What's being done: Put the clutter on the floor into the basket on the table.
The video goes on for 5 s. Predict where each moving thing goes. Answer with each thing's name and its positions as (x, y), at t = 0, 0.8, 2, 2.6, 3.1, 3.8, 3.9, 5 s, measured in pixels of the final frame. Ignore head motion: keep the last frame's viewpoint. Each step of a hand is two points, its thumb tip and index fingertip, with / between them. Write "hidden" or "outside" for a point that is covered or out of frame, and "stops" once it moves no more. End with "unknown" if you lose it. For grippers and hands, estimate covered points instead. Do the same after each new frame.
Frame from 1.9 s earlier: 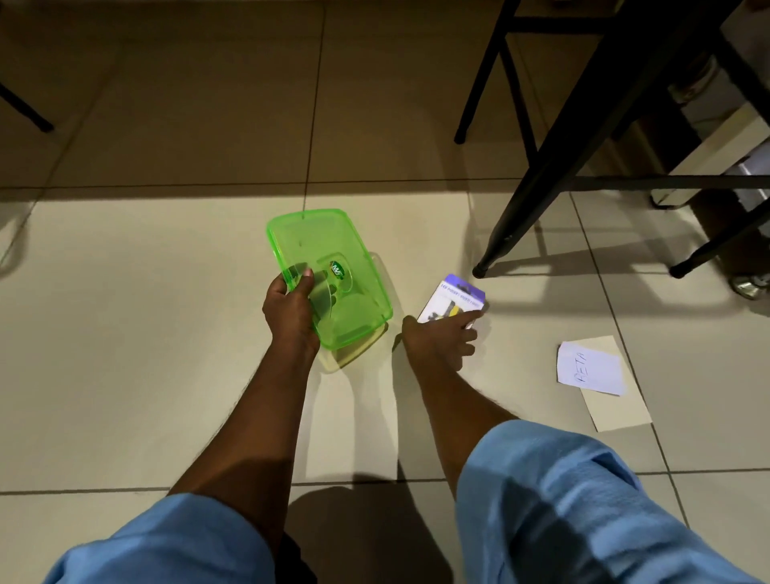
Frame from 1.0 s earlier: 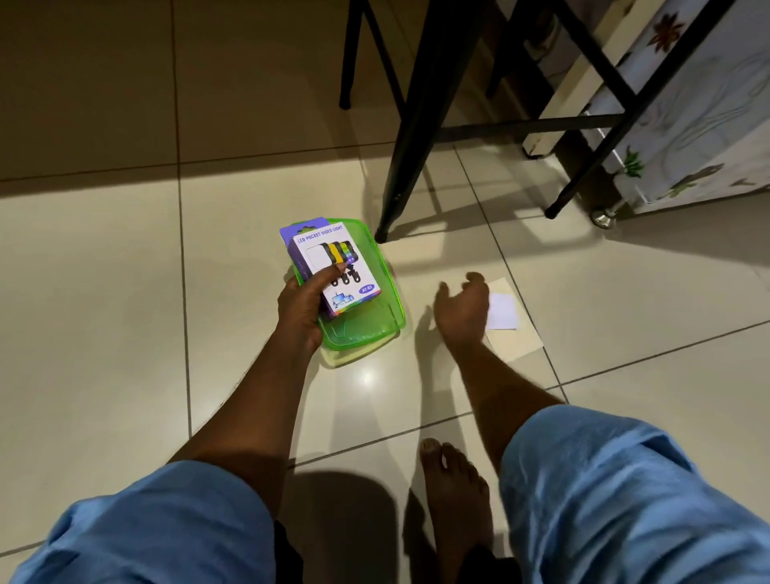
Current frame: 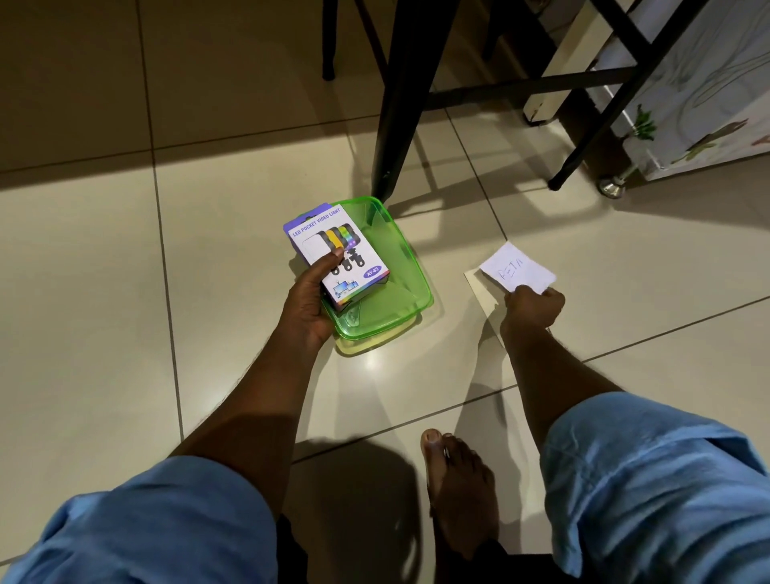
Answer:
green plastic lid: (373, 270) (375, 275) (364, 301) (357, 279) (371, 259) hidden hidden hidden
white and purple product box: (338, 253) (347, 258) (328, 263) (307, 252) (271, 217) hidden hidden hidden
beige card: (491, 296) (492, 293) (350, 234) (330, 259) (267, 61) hidden hidden hidden
white handwritten note: (517, 270) (515, 302) (395, 238) (364, 268) (360, 239) hidden hidden hidden
left hand: (347, 258)/(349, 247) (358, 263)/(356, 251) (346, 252)/(343, 253) (345, 263)/(335, 252) (328, 224)/(325, 230) unknown
right hand: (516, 297)/(525, 289) (506, 316)/(542, 320) (391, 264)/(394, 246) (387, 226)/(405, 243) (356, 165)/(412, 199) unknown

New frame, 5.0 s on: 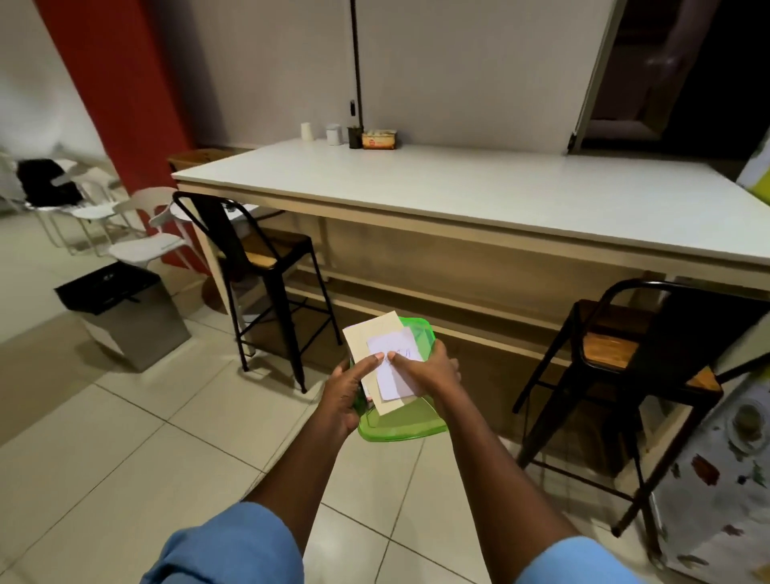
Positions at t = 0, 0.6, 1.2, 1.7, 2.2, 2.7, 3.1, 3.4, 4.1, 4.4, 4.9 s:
green plastic lid: (401, 388) (161, 357) (91, 302) (93, 268) (79, 222) (112, 193) (128, 175) (132, 161) (162, 140) (184, 139) (194, 144)
beige card: (380, 360) (158, 335) (86, 291) (87, 262) (78, 218) (112, 191) (131, 174) (139, 159) (170, 140) (187, 139) (196, 145)
white handwritten note: (396, 364) (174, 334) (100, 289) (97, 262) (86, 218) (118, 191) (135, 174) (142, 159) (171, 139) (189, 139) (197, 146)
left hand: (384, 361)/(373, 354) (153, 333)/(161, 330) (83, 287)/(83, 284) (80, 255)/(82, 259) (72, 212)/(81, 216) (109, 185)/(109, 184) (128, 170)/(130, 168) (138, 159)/(143, 158) (165, 137)/(169, 137) (184, 138)/(185, 137) (193, 144)/(196, 141)
right hand: (392, 352)/(433, 340) (155, 322)/(202, 321) (84, 280)/(116, 284) (81, 250)/(112, 257) (78, 210)/(103, 218) (112, 182)/(133, 190) (128, 165)/(149, 174) (140, 150)/(148, 158) (171, 141)/(175, 141) (189, 138)/(200, 143) (200, 145)/(208, 148)

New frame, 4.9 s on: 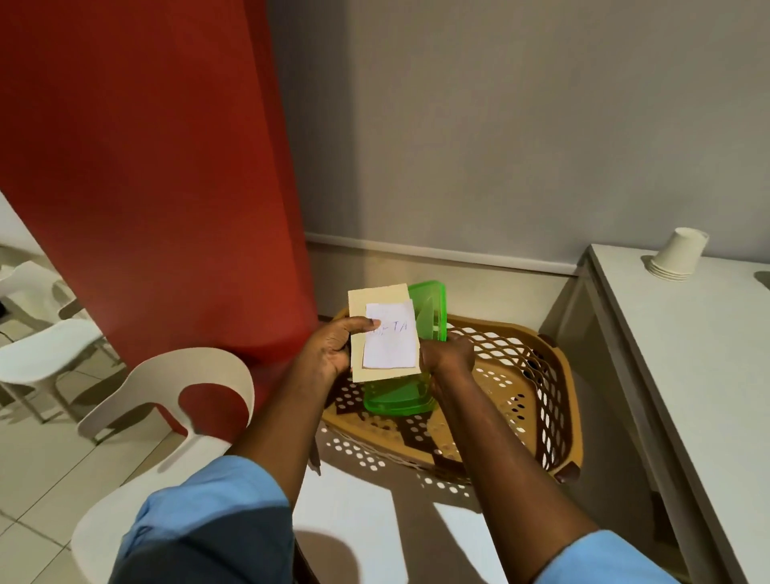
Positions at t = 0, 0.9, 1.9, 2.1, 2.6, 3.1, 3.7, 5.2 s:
green plastic lid: (409, 354) (368, 379) stops
white and purple product box: hidden hidden hidden hidden (446, 357) (445, 377) (439, 382) (439, 382)
beige card: (384, 332) (344, 300) (388, 319) (399, 325) (383, 313) (395, 324) (447, 337) (482, 388)
white handwritten note: (390, 335) (369, 308) (407, 330) (410, 338) (384, 320) (394, 329) (443, 342) (457, 355)
left hand: (378, 333)/(381, 315) (357, 307)/(357, 295) (395, 326)/(396, 308) (401, 330)/(400, 316) (375, 317)/(371, 304) (384, 325)/(384, 312) (432, 338)/(431, 328) (446, 353)/(439, 348)
right hand: (409, 340)/(427, 339) (390, 372)/(396, 374) (424, 329)/(408, 332) (423, 338)/(416, 336) (454, 354)/(449, 364) (451, 371)/(460, 385) (471, 341)/(464, 347) (503, 355)/(506, 358)

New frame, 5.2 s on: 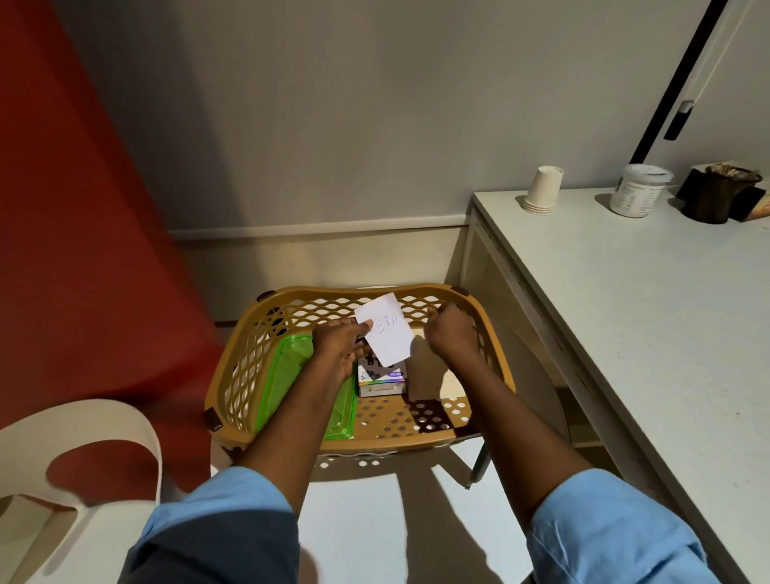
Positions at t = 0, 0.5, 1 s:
white handwritten note: (385, 329) (406, 378) (404, 411)
left hand: (373, 330)/(365, 326) (361, 329)/(355, 336) (360, 353)/(363, 355)
right hand: (427, 316)/(430, 318) (425, 366)/(421, 362) (412, 403)/(413, 388)

